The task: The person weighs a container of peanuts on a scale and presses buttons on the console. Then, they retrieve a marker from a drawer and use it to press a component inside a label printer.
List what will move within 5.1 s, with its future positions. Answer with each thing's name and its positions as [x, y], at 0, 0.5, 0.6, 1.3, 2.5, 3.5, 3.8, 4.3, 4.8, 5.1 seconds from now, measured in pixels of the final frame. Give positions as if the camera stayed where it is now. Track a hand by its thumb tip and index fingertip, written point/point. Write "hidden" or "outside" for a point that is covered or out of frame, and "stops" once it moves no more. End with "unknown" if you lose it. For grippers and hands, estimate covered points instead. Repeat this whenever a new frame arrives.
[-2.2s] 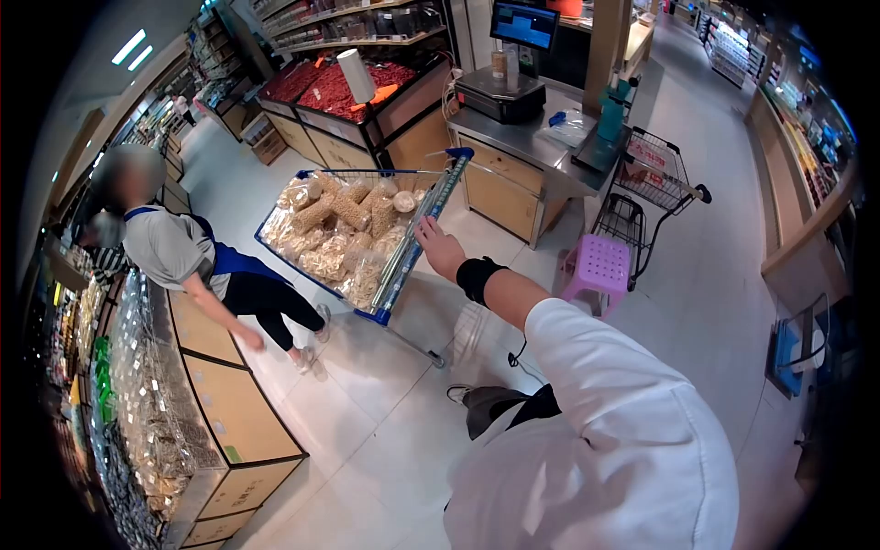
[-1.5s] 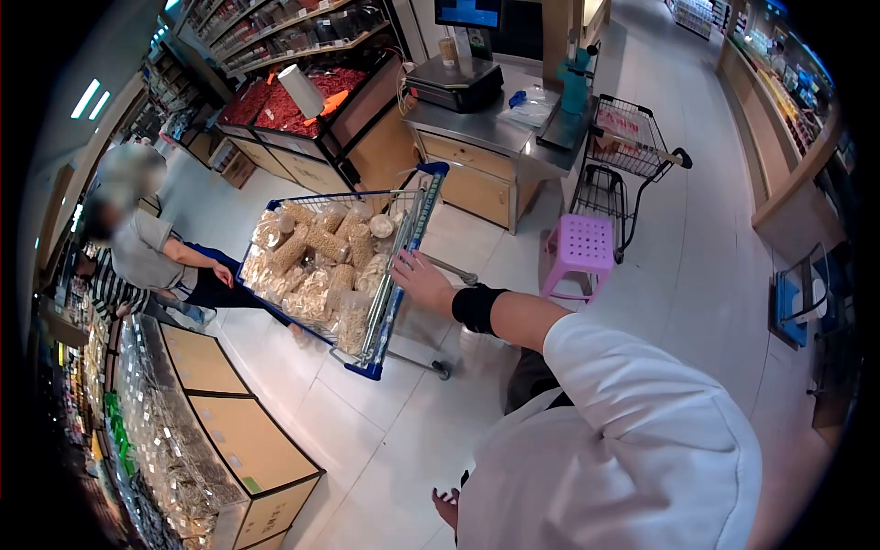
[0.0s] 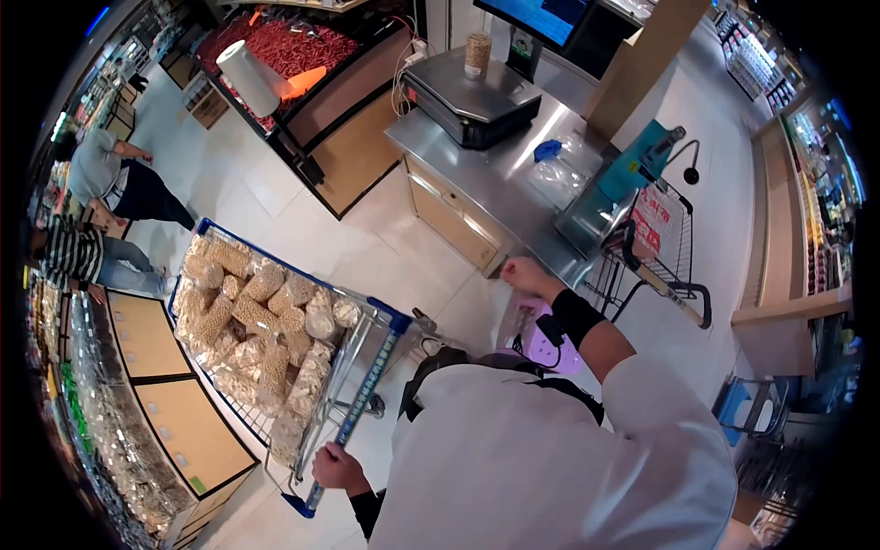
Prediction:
blue-trimmed shopping cart of bagged goods: [275, 344] [277, 338] [278, 335] [276, 298] [281, 305] [281, 305] [281, 305] [260, 312] [254, 313] [252, 316]
left hand: [324, 439]/[334, 451] [321, 446]/[321, 443] [318, 448]/[310, 444] [332, 367]/[326, 372] [344, 358]/[349, 364] [348, 356]/[351, 359] [349, 356]/[352, 360] [351, 356]/[355, 359] [357, 362]/[359, 365] [358, 365]/[362, 368]
right hand: [503, 272]/[504, 272] [508, 201]/[506, 209] [507, 187]/[505, 193] [519, 114]/[511, 126] [465, 162]/[471, 137] [459, 155]/[466, 146] [500, 128]/[497, 138] [499, 112]/[499, 125] [498, 111]/[499, 122] [505, 108]/[504, 117]

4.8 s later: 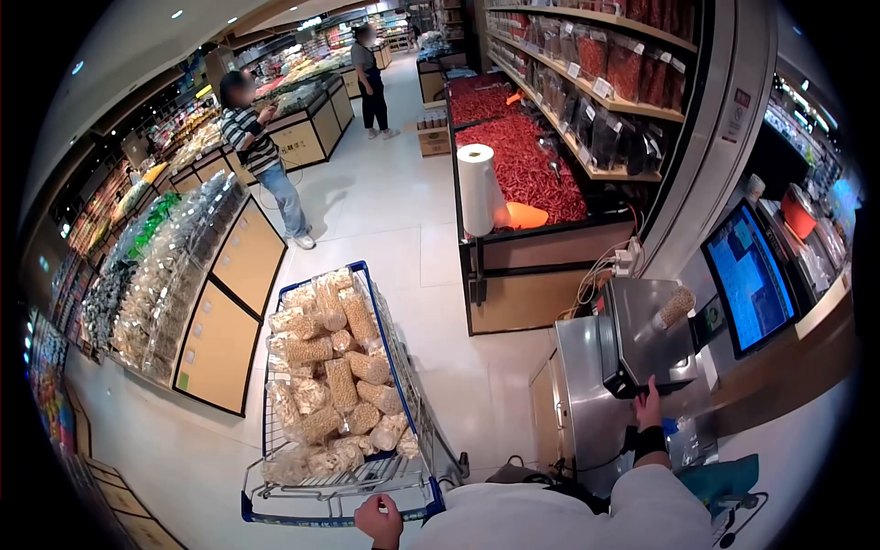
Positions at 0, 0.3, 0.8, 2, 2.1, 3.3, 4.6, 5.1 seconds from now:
blue-trimmed shopping cart of bagged goods: [344, 388] [340, 386] [352, 389] [376, 384] [373, 384] [373, 388] stops
label printer tray with paper roll: [664, 389] [664, 389] [664, 389] [659, 390] [659, 392] [643, 420] stops
right hand: [653, 372]/[647, 379] [660, 372]/[654, 376] [676, 379]/[665, 379] [673, 381]/[659, 386] [673, 380]/[660, 388] [667, 420]/[658, 429] [629, 426]/[630, 427] [599, 429]/[609, 421]

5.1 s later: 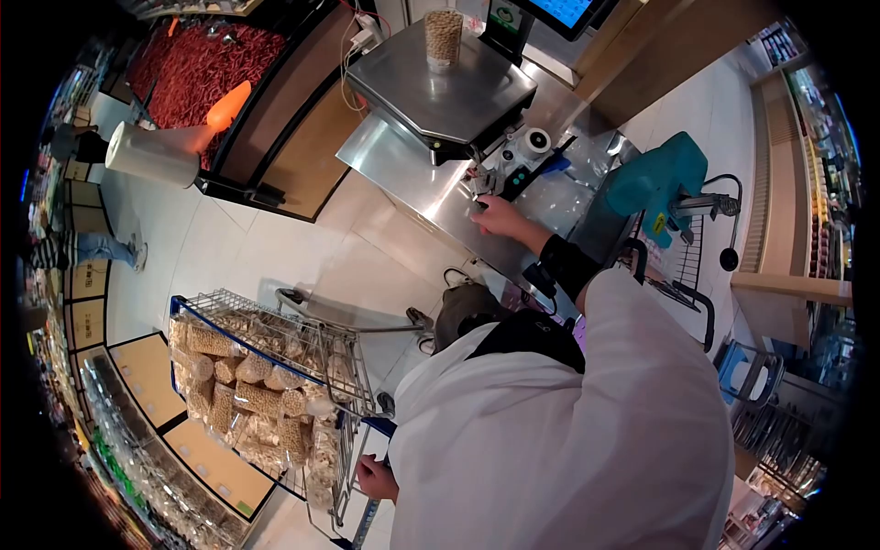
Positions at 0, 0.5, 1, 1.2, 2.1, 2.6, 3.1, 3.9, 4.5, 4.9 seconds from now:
blue-trimmed shopping cart of bagged goods: [270, 389] [270, 390] [270, 388] [270, 390] [271, 391] [270, 390] [266, 390] [253, 398] [256, 391] [258, 386]
right hand: [471, 214]/[477, 195] [457, 216]/[470, 193] [464, 224]/[474, 195] [475, 224]/[486, 196] [469, 220]/[480, 200] [475, 210]/[483, 221] [428, 194]/[431, 186] [405, 241]/[417, 218] unknown

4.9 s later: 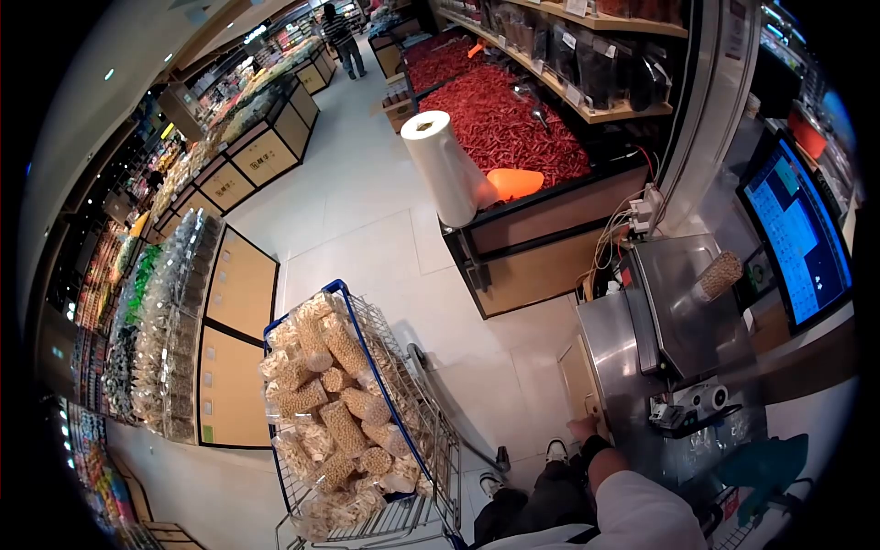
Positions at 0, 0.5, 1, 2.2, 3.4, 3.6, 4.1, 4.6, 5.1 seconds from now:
blue-trimmed shopping cart of bagged goods: [350, 423] [349, 423] [348, 425] [361, 416] [345, 399] stops
wooden drawer with metal handle: [583, 392] [578, 400] [572, 408] stops
white marker pen: hidden hidden hidden [634, 486] outside outside hidden hidden hidden
pink plastic stool: hidden [598, 542] [598, 542] [598, 542] [598, 542] [598, 542] [586, 546] stops

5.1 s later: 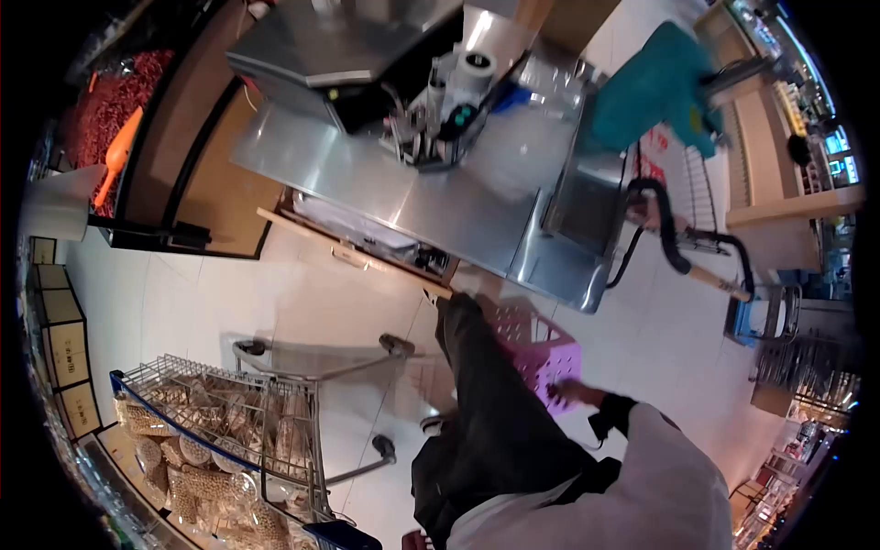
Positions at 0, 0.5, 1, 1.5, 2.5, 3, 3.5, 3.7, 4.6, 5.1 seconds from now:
white marker pen: hidden hidden [664, 433] [596, 322] [528, 285] [564, 240] [568, 177] [475, 150] [443, 182] [447, 187]
pink plastic stool: [539, 357] [542, 330] [542, 330] hidden hidden hidden hidden hidden hidden hidden
left hand: [424, 529]/[422, 523] [426, 520]/[423, 516] [433, 461]/[432, 457] [459, 412]/[455, 409] [451, 385]/[449, 382] [480, 444]/[477, 439] [497, 452]/[486, 444] [493, 413]/[477, 400] [451, 240]/[440, 222] [450, 243]/[441, 219]
right hand: [549, 386]/[547, 392] [578, 444]/[576, 449] [625, 415]/[631, 423] [590, 337]/[605, 334] [543, 290]/[534, 281] [560, 250]/[556, 231] [592, 177]/[574, 159] [492, 158]/[477, 142] [453, 206]/[452, 184] [459, 203]/[453, 184]

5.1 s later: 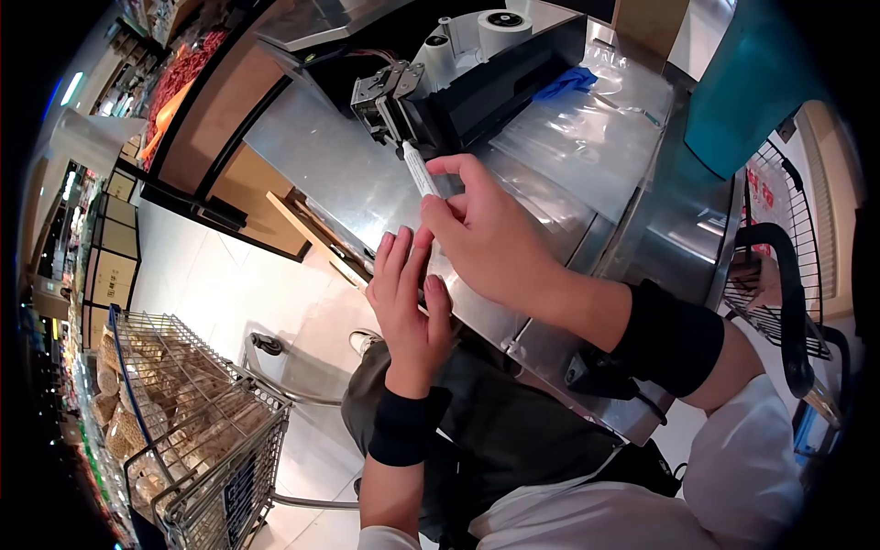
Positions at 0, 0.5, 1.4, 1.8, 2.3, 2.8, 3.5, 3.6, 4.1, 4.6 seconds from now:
white marker pen: [421, 175] [424, 167] [428, 161] [431, 161] [428, 163] [427, 161] [423, 159] [423, 158] [421, 152] [418, 150]
right hand: [430, 200]/[441, 176] [433, 187]/[441, 173] [443, 173]/[437, 161] [446, 174]/[442, 160] [452, 168]/[448, 164] [453, 162]/[454, 163] [445, 165]/[437, 164] stops

